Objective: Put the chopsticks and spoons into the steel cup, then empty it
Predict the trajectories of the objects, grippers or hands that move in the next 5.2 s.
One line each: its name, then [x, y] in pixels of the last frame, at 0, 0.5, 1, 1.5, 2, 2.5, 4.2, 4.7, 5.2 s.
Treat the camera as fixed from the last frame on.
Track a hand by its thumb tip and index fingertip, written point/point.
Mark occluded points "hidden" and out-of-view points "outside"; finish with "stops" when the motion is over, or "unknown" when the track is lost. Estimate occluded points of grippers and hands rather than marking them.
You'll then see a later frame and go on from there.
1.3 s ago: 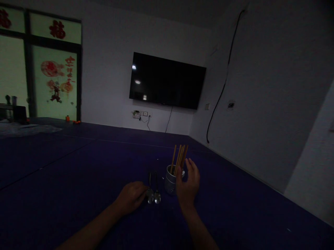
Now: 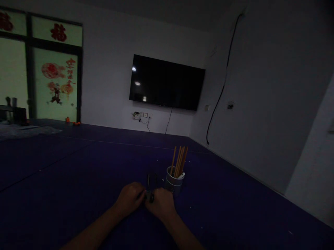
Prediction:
metal spoon: [148, 190] [143, 175] [144, 181] [151, 180] [159, 176] [184, 169] [185, 173] stops
metal spoon: [157, 197] [157, 197] [157, 197] [157, 197] [157, 197] [157, 197] [155, 196] [156, 191] [155, 182]
left hand: [144, 191]/[145, 195] [145, 185]/[144, 190] [145, 189]/[148, 179] [146, 188]/[148, 180] [144, 186]/[146, 180] [142, 185]/[140, 190] [146, 189]/[137, 201] [147, 189]/[138, 200] [146, 188]/[139, 198]
right hand: [148, 197]/[150, 201] [147, 192]/[146, 184] [146, 192]/[142, 179] [157, 185]/[153, 174] [165, 175]/[159, 172] [204, 167]/[196, 169] [154, 187]/[154, 189] [154, 198]/[155, 198] [156, 192]/[155, 196]

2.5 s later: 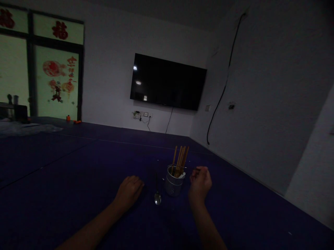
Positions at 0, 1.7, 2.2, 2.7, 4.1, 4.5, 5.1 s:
metal spoon: [158, 195] [156, 195] [157, 191] [155, 182] [159, 180] [190, 173] [186, 171]
left hand: [143, 184]/[141, 189] [147, 188]/[138, 200] [148, 188]/[139, 199] [146, 187]/[139, 197] [145, 187]/[145, 186] [145, 187]/[142, 191] [147, 188]/[139, 196]
right hand: [205, 167]/[197, 169] [155, 186]/[155, 188] [154, 197]/[156, 197] [156, 191]/[156, 195] [157, 180]/[152, 182] [194, 172]/[188, 174] [194, 169]/[189, 171]

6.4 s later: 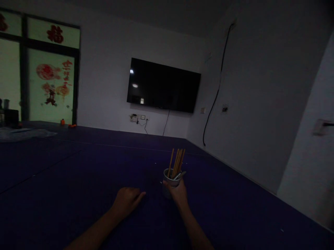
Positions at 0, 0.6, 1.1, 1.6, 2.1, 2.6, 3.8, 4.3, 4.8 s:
steel cup: [171, 183] [191, 181] [191, 182] stops
left hand: [145, 193]/[137, 201] [140, 193]/[141, 197] [135, 200]/[136, 207] [138, 200]/[137, 207] [138, 197]/[139, 203] [138, 192]/[145, 189] [136, 191]/[146, 183] [137, 192]/[145, 191] [138, 193]/[146, 194]
right hand: [166, 181]/[175, 172] [181, 176]/[193, 176] unknown

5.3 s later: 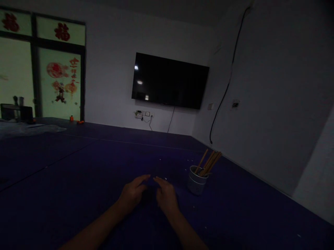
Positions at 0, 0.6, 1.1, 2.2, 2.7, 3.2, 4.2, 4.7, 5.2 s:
steel cup: [197, 181] [197, 181] [198, 179] [145, 183] [133, 171] [118, 166] [117, 168] stops
bunch of wooden chopsticks: [209, 163] [209, 163] [209, 163] [209, 163] [209, 163] [209, 163] [117, 148] [110, 147] [109, 146]
left hand: [141, 187]/[148, 189] [145, 188]/[150, 190] [144, 188]/[145, 191] [150, 190]/[145, 171] [138, 175]/[131, 161] [123, 168]/[115, 159] [123, 151]/[118, 150] [118, 151]/[116, 151] [115, 143]/[113, 146]
right hand: [161, 191]/[151, 179] [185, 175]/[183, 166] [192, 177]/[189, 169] [152, 188]/[143, 183] [152, 187]/[147, 174] [152, 187]/[147, 179] [153, 185]/[147, 180] [153, 187]/[147, 182] [152, 187]/[146, 184]

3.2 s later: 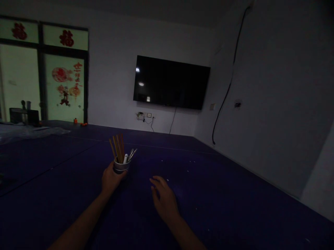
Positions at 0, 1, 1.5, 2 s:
left hand: [126, 170]/[117, 161] [125, 152]/[121, 151] [121, 153]/[118, 153] [118, 145]/[116, 148]

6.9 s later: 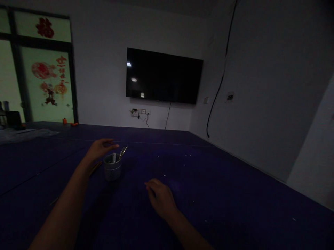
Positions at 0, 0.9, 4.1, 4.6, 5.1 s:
left hand: [121, 149]/[118, 142] [125, 152]/[121, 155] [110, 159]/[109, 161] [111, 157]/[111, 160] unknown

